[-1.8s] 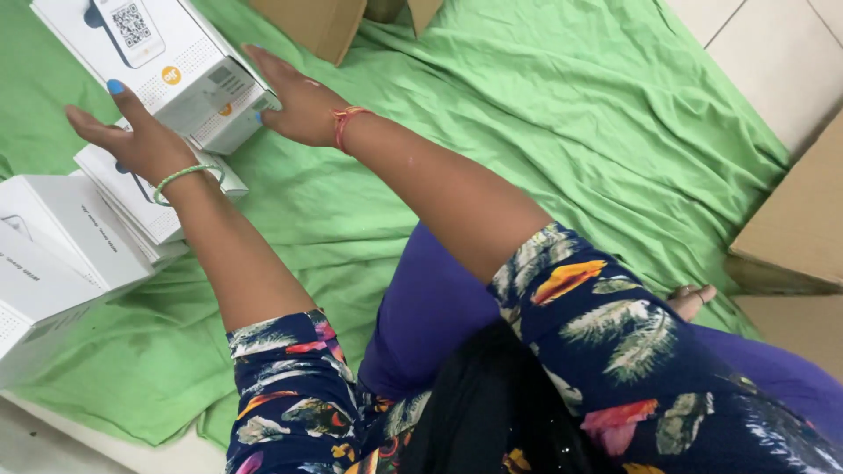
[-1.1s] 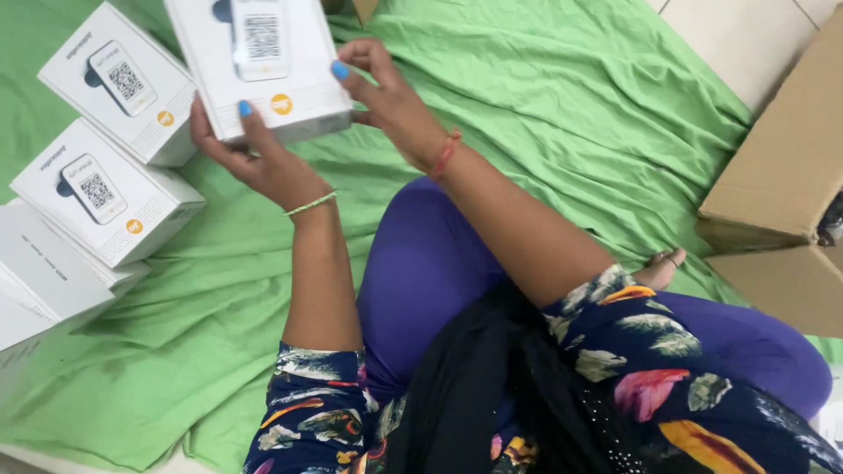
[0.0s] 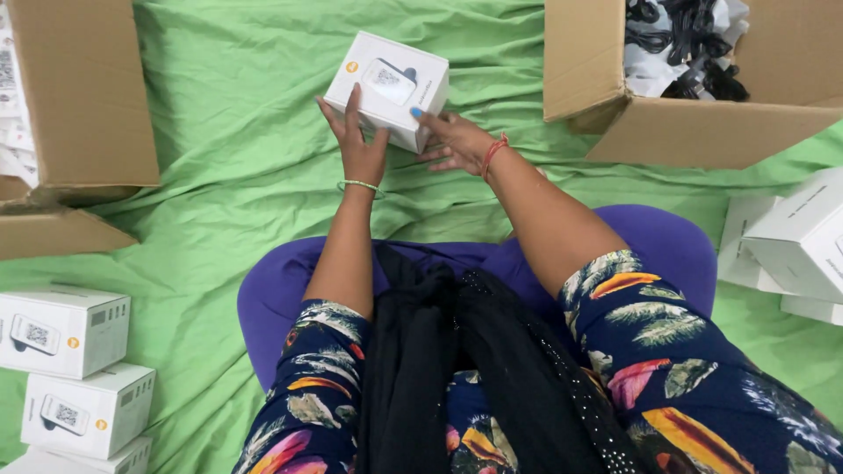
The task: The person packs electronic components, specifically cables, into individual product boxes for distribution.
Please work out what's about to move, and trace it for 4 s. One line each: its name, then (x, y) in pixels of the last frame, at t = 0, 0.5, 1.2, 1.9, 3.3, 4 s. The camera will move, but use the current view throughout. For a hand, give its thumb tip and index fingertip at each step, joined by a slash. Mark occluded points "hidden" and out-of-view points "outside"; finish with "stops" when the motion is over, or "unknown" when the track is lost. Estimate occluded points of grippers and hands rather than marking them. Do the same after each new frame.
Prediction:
white product box with QR code picture: (389, 90) (389, 85) (395, 92) (402, 95) stops
left hand: (386, 130)/(353, 85) (434, 163)/(400, 80) (409, 152)/(394, 95) (393, 121)/(390, 82) (408, 117)/(399, 87) (412, 117)/(403, 82)
right hand: (421, 113)/(432, 113) (450, 118)/(447, 119) (462, 113)/(452, 120) (431, 126)/(421, 115) (407, 127)/(398, 107) (386, 93)/(374, 77)

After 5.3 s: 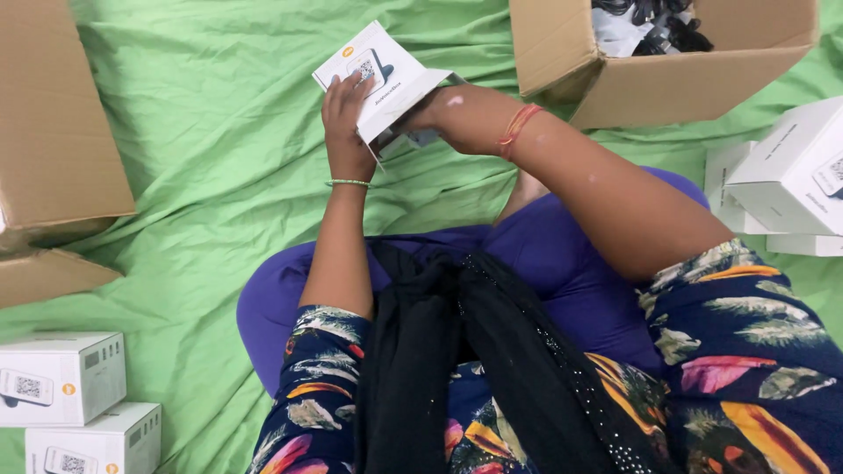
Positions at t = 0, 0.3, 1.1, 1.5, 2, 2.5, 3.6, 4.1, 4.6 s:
white product box with QR code picture: (378, 86) (404, 77) (489, 60) (489, 60) (374, 95) (366, 71) (339, 59) (347, 47) (349, 54)
black cable bundle with plastic-wrapped adapter: (419, 134) (449, 30) outside hidden hidden hidden hidden hidden hidden
left hand: (381, 114)/(371, 80) (391, 140)/(387, 85) outside outside (392, 159)/(337, 114) (327, 115)/(317, 98) (311, 101)/(301, 86) (322, 93)/(314, 83) (329, 104)/(307, 76)
right hand: (441, 130)/(402, 132) (467, 56)/outside outside outside (418, 143)/(384, 83) (402, 36)/(400, 74) (398, 65)/(383, 43) (398, 58)/(400, 18) (402, 89)/(380, 9)

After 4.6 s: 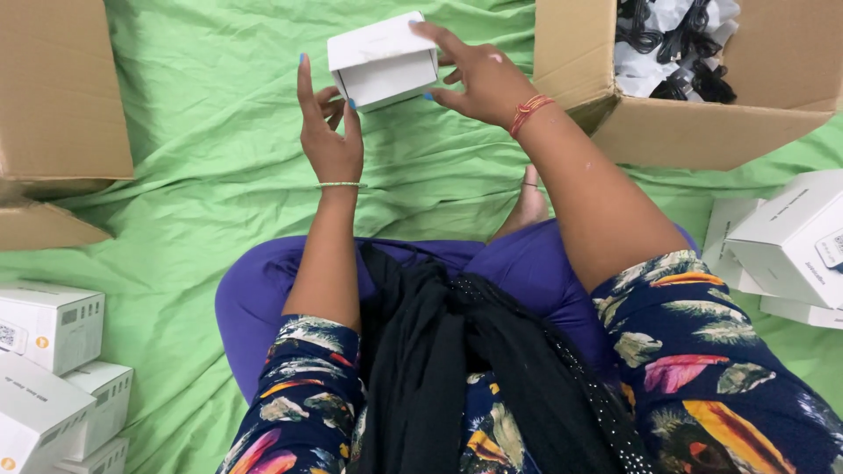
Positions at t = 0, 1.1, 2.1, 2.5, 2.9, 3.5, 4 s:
white product box with QR code picture: (383, 63) (486, 3) outside hidden hidden hidden hidden
white product box with QR code picture: (34, 416) (34, 416) (34, 416) (34, 416) (34, 416) (77, 369) (286, 132)
left hand: (351, 105)/(332, 74) (412, 49)/(383, 9) (609, 53)/outside (204, 177)/(175, 158) outside (29, 420)/(9, 422) (233, 175)/(199, 146)
right hand: (429, 100)/(417, 17) outside (605, 89)/(629, 16) (254, 206)/(214, 162) (88, 377)/(44, 350) (113, 397)/(110, 337) (313, 200)/(314, 152)

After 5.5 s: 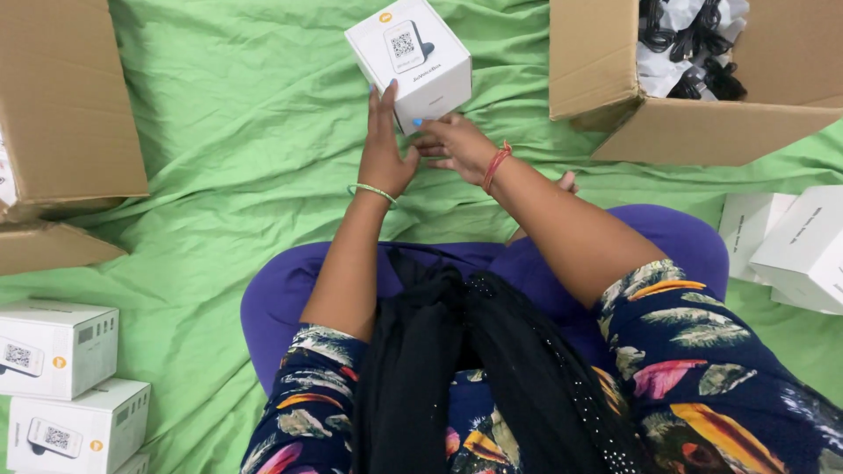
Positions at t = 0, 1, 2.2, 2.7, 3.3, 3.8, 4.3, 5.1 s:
white product box with QR code picture: (410, 62) (408, 79) (413, 90) (422, 91) (423, 93) (416, 92) (415, 92) (429, 96)
left hand: (413, 148)/(386, 81) (397, 128)/(392, 97) (394, 120)/(399, 83) (409, 124)/(409, 89) (413, 125)/(409, 91) (401, 126)/(408, 93) (399, 119)/(408, 93) (405, 119)/(411, 87)
right hand: (421, 124)/(419, 127) (409, 146)/(399, 134) (424, 137)/(411, 120) (406, 112)/(407, 84) (398, 118)/(401, 102) (395, 105)/(392, 98) (411, 87)/(405, 89) (478, 150)/(468, 130)

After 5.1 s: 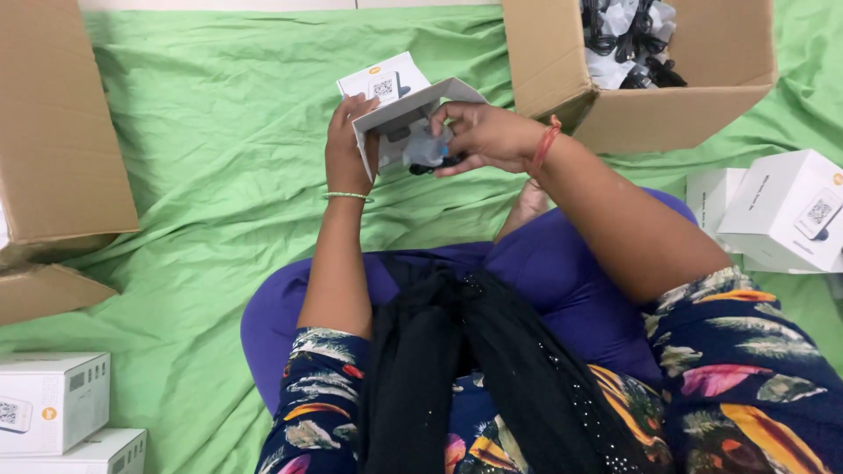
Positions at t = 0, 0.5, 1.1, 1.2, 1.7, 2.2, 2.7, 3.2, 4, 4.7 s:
white product box with QR code picture: (395, 108) (413, 92) (413, 92) (413, 92) (401, 101) (383, 124) (373, 107) (371, 104) (372, 88) (378, 89)
black cable bundle with plastic-wrapped adapter: (428, 147) (466, 50) outside outside hidden hidden hidden hidden hidden hidden
left hand: (373, 132)/(376, 100) (370, 140)/(388, 110) outside outside (382, 186)/(344, 120) (380, 187)/(344, 142) (357, 143)/(325, 111) (337, 133)/(323, 108) (340, 127)/(306, 92) (345, 129)/(302, 100)
right hand: (446, 156)/(435, 137) (484, 69)/(485, 39) outside outside (424, 122)/(410, 64) (426, 162)/(402, 105) (407, 65)/(412, 102) (411, 108)/(406, 93) (427, 93)/(417, 71) (411, 87)/(407, 45)

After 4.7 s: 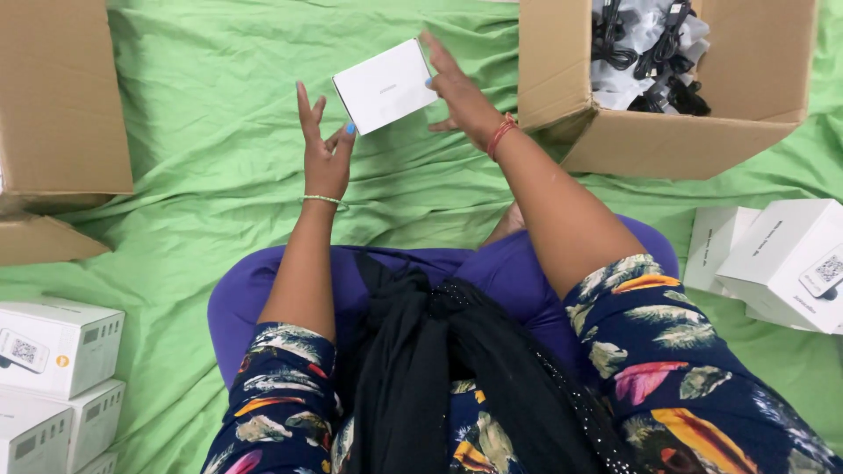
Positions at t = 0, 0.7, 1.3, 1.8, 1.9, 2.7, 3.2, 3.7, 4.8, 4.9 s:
white product box with QR code picture: (386, 86) (403, 61) outside outside outside hidden hidden hidden hidden hidden
white product box with QR code picture: (26, 438) (26, 438) (26, 438) (26, 438) (26, 438) (26, 438) outside outside (393, 64) (382, 73)
left hand: (350, 124)/(307, 88) (374, 95)/(354, 71) outside (715, 47)/(724, 18) (609, 46)/(614, 13) outside outside outside (382, 104)/(332, 84) (378, 110)/(322, 94)
right hand: (423, 86)/(424, 39) (434, 46)/(437, 17) outside (760, 96)/(826, 26) (609, 106)/(637, 37) (110, 341)/(60, 315) outside (56, 443)/(24, 394) (423, 90)/(463, 70) (410, 100)/(463, 79)

